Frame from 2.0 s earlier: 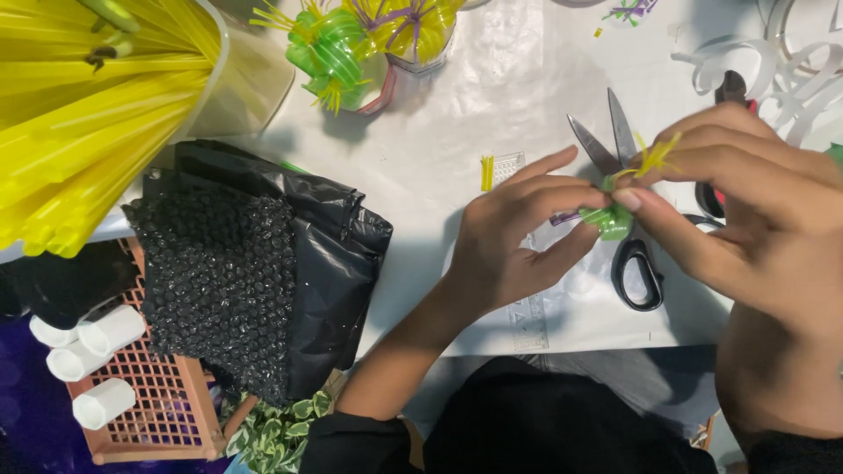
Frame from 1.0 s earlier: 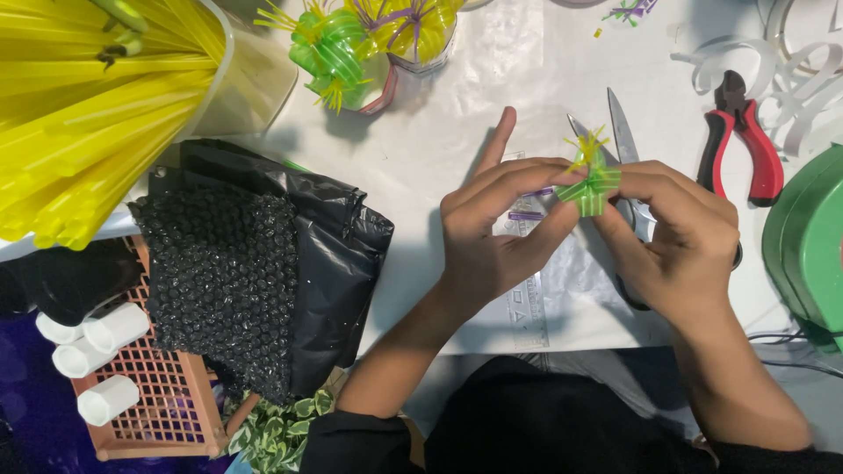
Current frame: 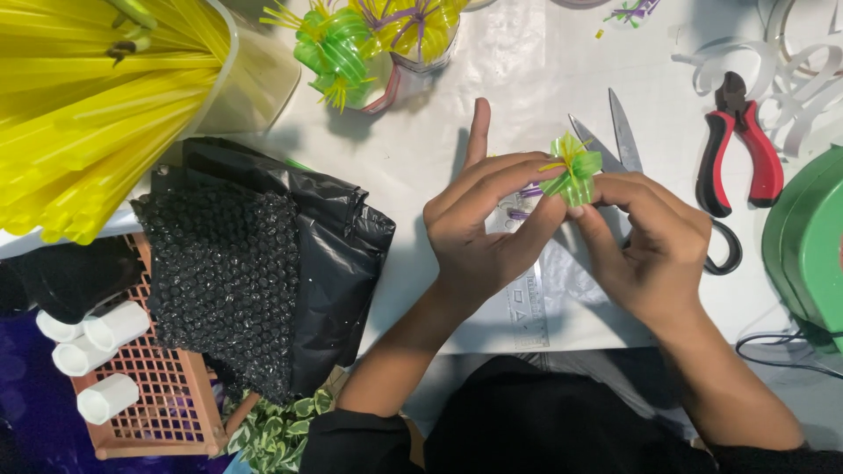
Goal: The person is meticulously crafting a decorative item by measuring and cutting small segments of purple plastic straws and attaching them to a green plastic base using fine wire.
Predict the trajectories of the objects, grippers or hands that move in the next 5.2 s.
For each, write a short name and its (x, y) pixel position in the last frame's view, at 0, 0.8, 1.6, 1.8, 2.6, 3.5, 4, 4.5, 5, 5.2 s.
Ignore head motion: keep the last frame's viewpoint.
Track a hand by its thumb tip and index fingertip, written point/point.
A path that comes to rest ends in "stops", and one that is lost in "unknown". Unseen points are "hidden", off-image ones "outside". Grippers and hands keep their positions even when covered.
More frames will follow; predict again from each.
green and yellow straw flower: (572, 171) (582, 184) (582, 171) (585, 173) (589, 173) (591, 174) (594, 177) (612, 184) (602, 203) (608, 205)
left hand: (561, 189)/(557, 171) (569, 199)/(541, 146) (578, 177)/(582, 181) (580, 184)/(574, 189) (583, 180)/(588, 182) (573, 178)/(581, 184) (580, 208)/(590, 201) (588, 224)/(589, 214) (593, 210)/(567, 242) (598, 206)/(559, 226)
right hand: (574, 204)/(582, 194) (594, 188)/(591, 169) (583, 189)/(604, 177) (594, 174)/(610, 177) (599, 166)/(632, 174) (594, 182)/(583, 175) (612, 169)/(614, 172) (603, 187)/(629, 150) (600, 216)/(603, 152) (648, 224)/(627, 127)

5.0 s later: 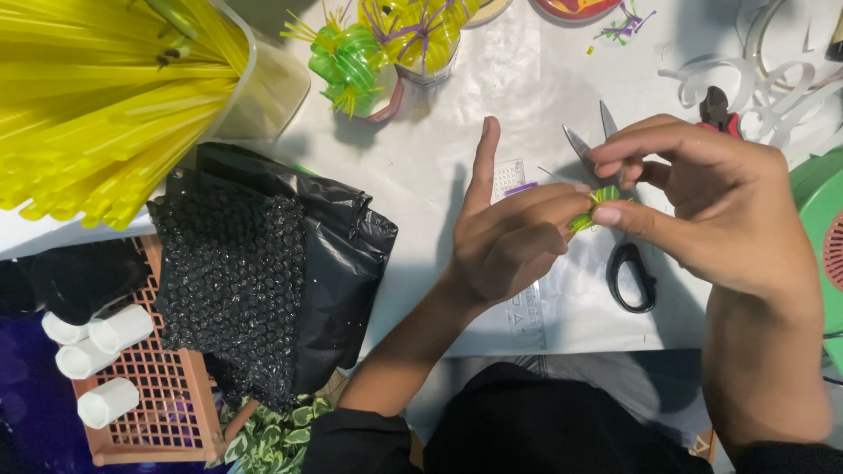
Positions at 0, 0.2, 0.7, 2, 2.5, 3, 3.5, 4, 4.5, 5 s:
green and yellow straw flower: (597, 205) (602, 206) (586, 189) (518, 137) (521, 142) (533, 35) outside hidden hidden hidden
left hand: (588, 212)/(563, 240) (592, 208)/(556, 225) (578, 192)/(548, 197) (518, 154)/(476, 120) (523, 162)/(493, 124) (447, 141)/(452, 115) (457, 143)/(459, 132) (465, 135)/(461, 124) (469, 130)/(462, 122) (474, 175)/(486, 152)
right hand: (595, 218)/(597, 158) (639, 225)/(619, 136) (597, 190)/(603, 183) (536, 171)/(535, 174) (540, 171)/(542, 168) (544, 83)/(548, 94) (563, 5)/(556, 13) outside outside (645, 101)/(641, 109)

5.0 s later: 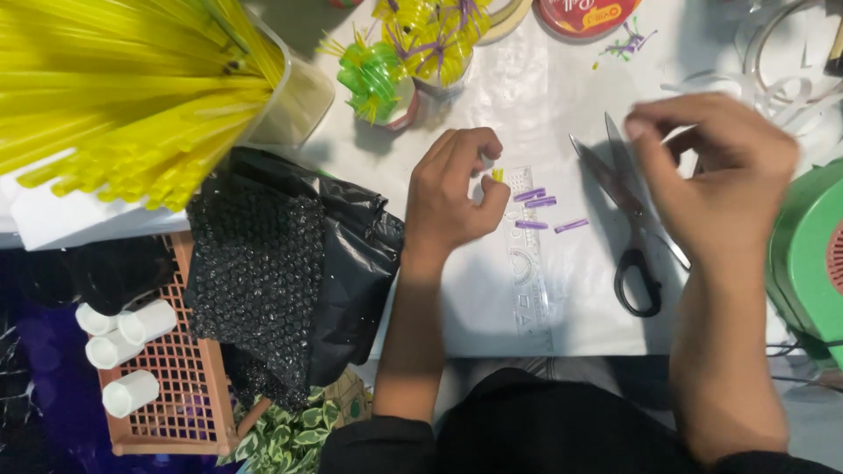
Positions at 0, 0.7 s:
left hand: (481, 181)/(492, 158) (514, 194)/(528, 191)
right hand: (641, 113)/(636, 120) (544, 191)/(548, 186)

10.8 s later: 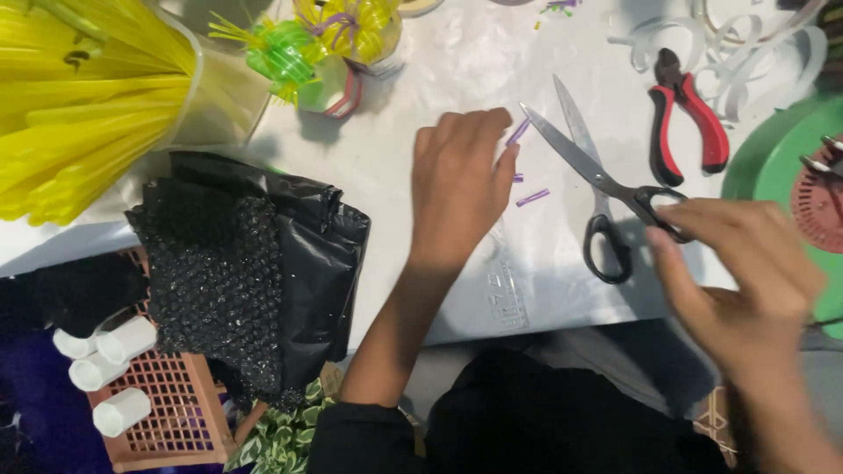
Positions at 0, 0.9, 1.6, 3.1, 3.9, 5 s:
purple straw piece: (518, 132) (529, 145) (529, 149) (427, 101) (419, 97) (448, 107)
clear plastic ruler: (501, 270) (501, 270) (501, 270) (501, 270) (463, 225) (503, 220)
black-handled scissors: (602, 180) (558, 125) stops
small yellow fringed straw piece: hidden hidden hidden (441, 166) (441, 166) (464, 113)
left hand: (511, 151)/(508, 125) (524, 157)/(527, 143) (533, 163)/(529, 143) (420, 112)/(426, 115) (405, 107)/(411, 108) (440, 117)/(455, 89)
right hand: (639, 211)/(648, 209) (539, 137)/(537, 130) (542, 140)/(535, 120) (516, 230)/(537, 222) (510, 247)/(514, 241) (568, 241)/(563, 241)

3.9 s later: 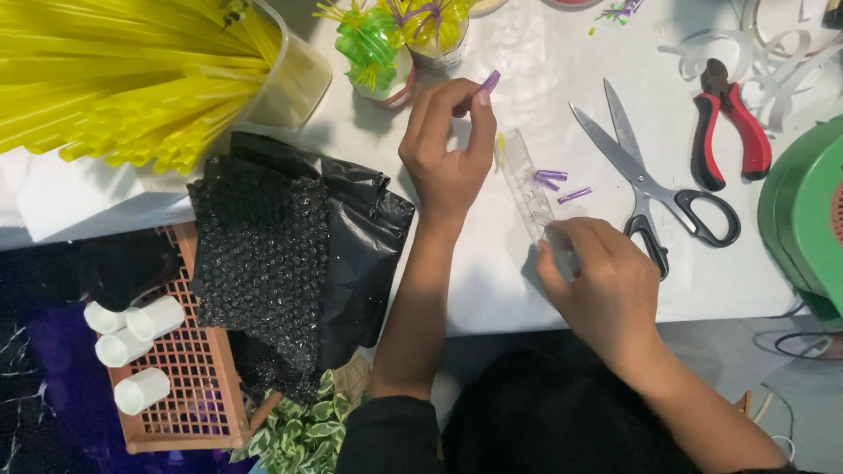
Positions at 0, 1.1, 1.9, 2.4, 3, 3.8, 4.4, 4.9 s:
purple straw piece: (489, 83) (513, 96) (605, 164) (615, 165) (626, 176) (619, 179) (609, 149) (606, 164)
clear plastic ruler: (532, 200) (574, 196) (706, 149) (659, 127) (645, 141) (626, 141) (632, 84) (626, 106)
small yellow fringed straw piece: (501, 150) (521, 105) (515, 99) stops
left hand: (474, 92)/(479, 93) (504, 104)/(521, 78) (590, 164)/(591, 179) (601, 166)/(610, 170) (609, 174)/(615, 177) (601, 171)/(612, 169) (597, 144)/(604, 153) (598, 166)/(604, 164)
right hand: (554, 238)/(559, 233) (614, 234)/(608, 235) (712, 200)/(671, 195) (629, 181)/(651, 120) (624, 187)/(643, 147) (615, 180)/(636, 169) (617, 160)/(627, 152) (620, 167)/(626, 180)

